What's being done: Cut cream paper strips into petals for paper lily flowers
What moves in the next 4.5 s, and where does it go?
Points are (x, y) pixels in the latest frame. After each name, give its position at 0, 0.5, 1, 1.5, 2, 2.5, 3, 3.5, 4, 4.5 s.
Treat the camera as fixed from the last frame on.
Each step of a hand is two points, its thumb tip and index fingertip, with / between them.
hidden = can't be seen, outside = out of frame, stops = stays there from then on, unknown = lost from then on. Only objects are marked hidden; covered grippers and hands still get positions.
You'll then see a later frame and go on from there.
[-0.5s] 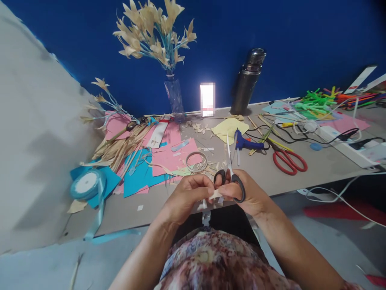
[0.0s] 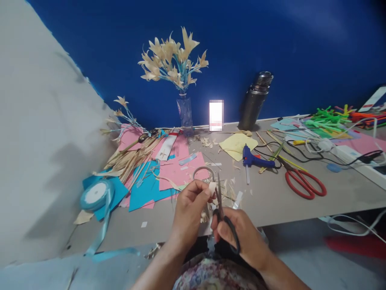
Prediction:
black-handled scissors: (221, 212) (220, 212) (218, 214) (244, 191) (256, 194) (230, 204) (222, 217) (222, 217) (222, 217) (231, 207)
small cream paper petal: (212, 188) (212, 186) (209, 187) (221, 209) (221, 195) (212, 196) (210, 193) stops
left hand: (212, 188)/(210, 196) (214, 186)/(211, 194) (211, 186)/(207, 195) (222, 206)/(217, 211) (228, 201)/(224, 203) (215, 195)/(211, 198) stops
right hand: (219, 224)/(216, 233) (212, 224)/(218, 238) (211, 226)/(221, 243) (223, 205)/(224, 198) (227, 195)/(229, 196) (222, 217)/(222, 221) (221, 233)/(224, 243) (217, 232)/(227, 244) (215, 233)/(225, 246) (224, 222)/(229, 229)

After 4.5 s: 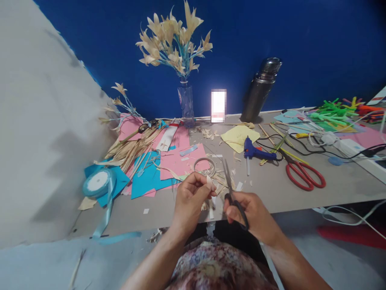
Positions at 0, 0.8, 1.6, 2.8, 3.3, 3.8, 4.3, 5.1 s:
black-handled scissors: (231, 196) (242, 187) (270, 177) stops
small cream paper petal: (210, 182) (228, 185) (235, 182) (234, 201) (204, 135) (206, 130) hidden hidden
left hand: (213, 183)/(209, 187) (233, 190)/(226, 193) (236, 183)/(229, 177) (232, 203)/(222, 193) (204, 137)/(199, 135) (203, 128)/(203, 126) (193, 153)/(195, 157) (190, 182)/(187, 188)
right hand: (224, 209)/(228, 216) (245, 197)/(238, 192) (277, 177)/(275, 176) (250, 194)/(247, 192) (251, 195)/(252, 203) (249, 193)/(249, 202) (246, 193)/(247, 198) (246, 195)/(248, 198)

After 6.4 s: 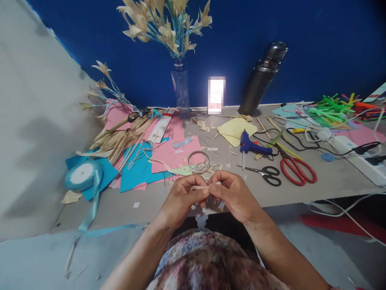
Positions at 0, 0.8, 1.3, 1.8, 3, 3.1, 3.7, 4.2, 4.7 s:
cream paper strip: (204, 188) (212, 193) (209, 185) (210, 187) (207, 188) (208, 189) (209, 196) (211, 186) (209, 181)
left hand: (211, 190)/(204, 196) (204, 197)/(202, 199) (206, 188)/(205, 193) (206, 189)/(203, 193) (204, 190)/(201, 195) (206, 192)/(202, 197) (208, 199)/(204, 203) (208, 186)/(203, 190) (202, 178)/(198, 178)
right hand: (209, 189)/(213, 191) (218, 192)/(218, 190) (232, 182)/(214, 176) (216, 187)/(210, 177) (226, 179)/(215, 178) (213, 187)/(210, 180) (212, 196)/(214, 192) (220, 185)/(223, 183) (278, 184)/(269, 174)

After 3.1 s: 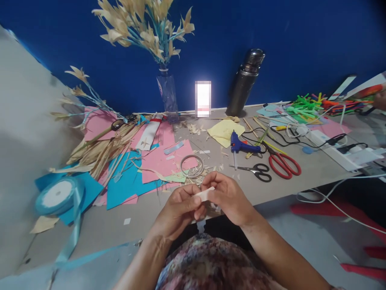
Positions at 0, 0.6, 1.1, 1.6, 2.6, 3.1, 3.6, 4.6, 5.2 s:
black-handled scissors: (253, 169) (253, 169) (253, 169) (256, 171) (251, 208) (238, 216) (237, 217) (233, 218) (224, 209)
cream paper strip: (204, 194) (206, 201) (209, 191) (205, 186) (209, 185) (208, 191) (208, 193) (206, 195) (205, 177)
left hand: (203, 197)/(200, 203) (205, 204)/(202, 209) (204, 190)/(200, 196) (197, 183)/(194, 184) (199, 180)/(197, 183) (200, 184)/(195, 188) (201, 185)/(196, 188) (201, 187)/(194, 189) (203, 178)/(199, 184)
right hand: (210, 192)/(206, 184) (209, 201)/(211, 196) (217, 189)/(219, 186) (270, 180)/(261, 171) (256, 238)/(244, 225) (250, 242)/(237, 235) (243, 239)/(242, 236) (234, 240)/(244, 241) (219, 227)/(223, 224)

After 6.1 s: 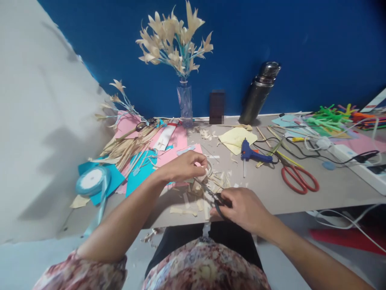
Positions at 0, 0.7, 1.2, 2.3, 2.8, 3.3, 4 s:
black-handled scissors: (216, 199) (219, 184) (219, 194) (218, 197) (218, 202) (218, 203) (233, 176)
cream paper strip: (207, 169) (204, 163) (206, 167) (206, 171) (205, 173) (203, 175) (212, 180)
left hand: (206, 172)/(205, 173) (206, 162)/(202, 166) (210, 168)/(205, 172) (209, 173)/(203, 177) (208, 175)/(202, 180) (205, 177)/(200, 180) (213, 182)/(208, 188)
right hand: (214, 206)/(229, 209) (224, 191)/(214, 200) (218, 207)/(220, 214) (211, 213)/(221, 221) (209, 215)/(221, 222) (210, 215)/(222, 225) (211, 189)/(217, 185)

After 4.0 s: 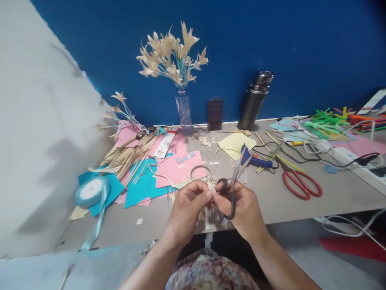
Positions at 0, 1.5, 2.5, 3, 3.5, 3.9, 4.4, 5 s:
black-handled scissors: (232, 184) (216, 209) (235, 200) (230, 224) (229, 223) stops
cream paper strip: (211, 188) (204, 186) (213, 203) (207, 200) stops
left hand: (212, 190)/(207, 196) (205, 185)/(202, 193) (213, 199)/(208, 203) (207, 197)/(200, 202) (208, 196)/(199, 203) (207, 197)/(200, 203) (208, 197)/(200, 203) (210, 195)/(202, 200)
right hand: (210, 198)/(216, 193) (208, 223)/(215, 232) (223, 214)/(222, 211) (226, 244)/(232, 248) (224, 244)/(234, 248) (225, 247)/(234, 250) (226, 248)/(237, 250) (226, 243)/(240, 248)

